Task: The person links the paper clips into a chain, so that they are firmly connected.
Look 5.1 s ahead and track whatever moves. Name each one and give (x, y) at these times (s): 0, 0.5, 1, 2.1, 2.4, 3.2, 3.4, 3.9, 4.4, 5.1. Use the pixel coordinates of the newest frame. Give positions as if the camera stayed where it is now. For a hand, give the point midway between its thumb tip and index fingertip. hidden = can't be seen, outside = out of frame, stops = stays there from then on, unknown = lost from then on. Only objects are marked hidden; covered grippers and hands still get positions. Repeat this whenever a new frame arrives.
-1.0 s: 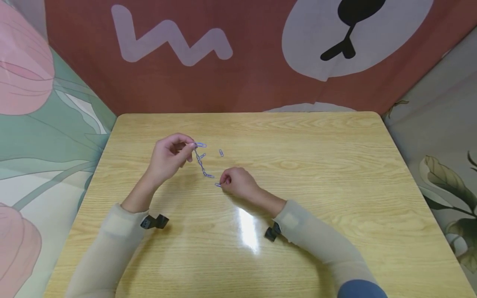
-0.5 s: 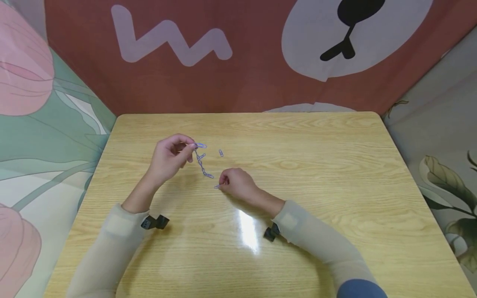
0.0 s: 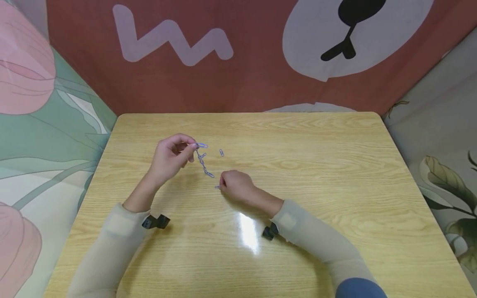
blue paper clip chain: (203, 164) (203, 164) (207, 166) (217, 166) (217, 167) (220, 169) (221, 170) (219, 164) stops
blue paper clip: (218, 187) (218, 178) (228, 162) (228, 154) (228, 156) (230, 156) (230, 158) (230, 153) stops
left hand: (197, 147) (199, 148) (207, 150) (221, 155) (222, 157) (225, 158) (227, 158) (218, 148) (223, 150) (223, 151)
right hand: (223, 188) (223, 179) (233, 163) (234, 152) (235, 154) (240, 154) (240, 155) (237, 153) stops

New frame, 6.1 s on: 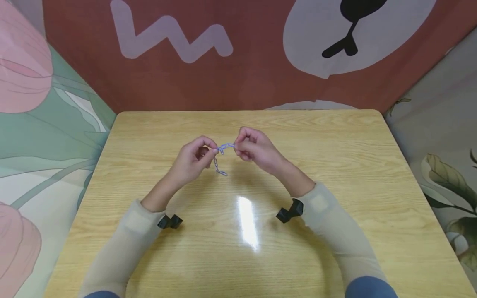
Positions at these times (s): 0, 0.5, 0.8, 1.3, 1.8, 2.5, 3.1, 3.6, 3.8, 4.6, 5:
blue paper clip chain: (216, 162) (227, 163) (228, 164) (218, 167) (212, 169) (207, 175) stops
blue paper clip: (230, 146) (228, 149) (228, 150) (223, 148) (213, 151) (205, 156) (202, 158) (202, 158) stops
blue paper clip: hidden hidden hidden hidden (221, 151) (221, 151) (221, 151) (224, 151) (223, 150) (229, 142) (236, 142)
left hand: (218, 150) (225, 150) (227, 150) (220, 150) (210, 152) (201, 158) (198, 160) (197, 159) (197, 160) (197, 159) (201, 159)
right hand: (239, 146) (234, 150) (234, 150) (229, 148) (233, 141) (230, 143) (225, 149) (227, 150) (228, 152) (233, 143) (241, 142)

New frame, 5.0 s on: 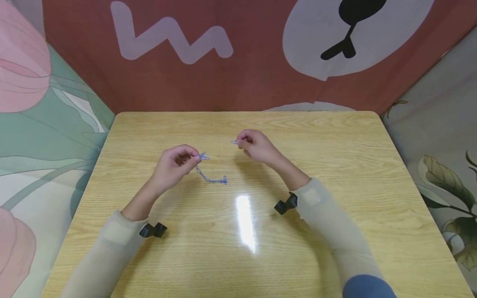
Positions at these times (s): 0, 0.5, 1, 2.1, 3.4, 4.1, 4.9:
blue paper clip chain: (205, 177) (209, 177) (212, 176) (218, 176) (213, 173) (229, 169) (227, 169)
blue paper clip: (204, 157) (213, 157) (221, 158) (226, 162) (221, 154) hidden hidden
blue paper clip: (235, 142) (241, 146) (234, 152) (229, 161) (229, 150) stops
left hand: (200, 159) (210, 158) (218, 159) (223, 163) (217, 156) (226, 154) (226, 154)
right hand: (239, 142) (246, 146) (239, 150) (234, 160) (235, 149) (233, 152) (232, 152)

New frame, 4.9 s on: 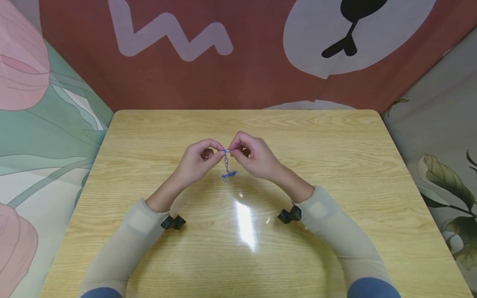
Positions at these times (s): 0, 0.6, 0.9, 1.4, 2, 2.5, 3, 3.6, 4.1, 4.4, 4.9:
blue paper clip chain: (227, 168) (221, 169) (212, 171) (201, 175) (202, 176) (200, 176) (200, 175) (200, 176) (201, 174) (204, 173) (210, 173)
blue paper clip: (227, 151) (221, 153) (208, 156) (194, 160) (195, 162) (192, 161) (191, 161) (192, 162) (193, 160) (196, 157) (211, 155)
blue paper clip: hidden hidden (202, 153) (202, 153) (202, 153) (203, 153) (202, 155) (202, 153) (203, 149) (212, 148) (225, 151)
left hand: (225, 153) (216, 155) (204, 158) (190, 162) (190, 164) (188, 163) (187, 164) (187, 163) (188, 162) (193, 159) (207, 157)
right hand: (232, 151) (230, 152) (232, 146) (220, 145) (204, 150) (205, 153) (206, 154) (205, 154) (206, 150) (217, 148) (231, 151)

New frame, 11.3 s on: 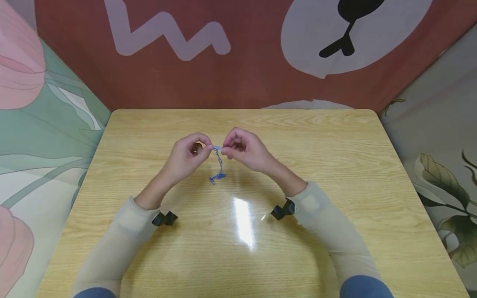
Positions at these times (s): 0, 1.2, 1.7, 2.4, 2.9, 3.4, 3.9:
blue paper clip chain: (221, 166) (201, 159) (201, 159) (204, 161) (210, 161) stops
blue paper clip: (218, 148) (190, 135) stops
left hand: (213, 147) (185, 137) stops
right hand: (226, 149) (221, 177) (221, 178) (229, 171) (239, 158) (242, 152) (244, 143)

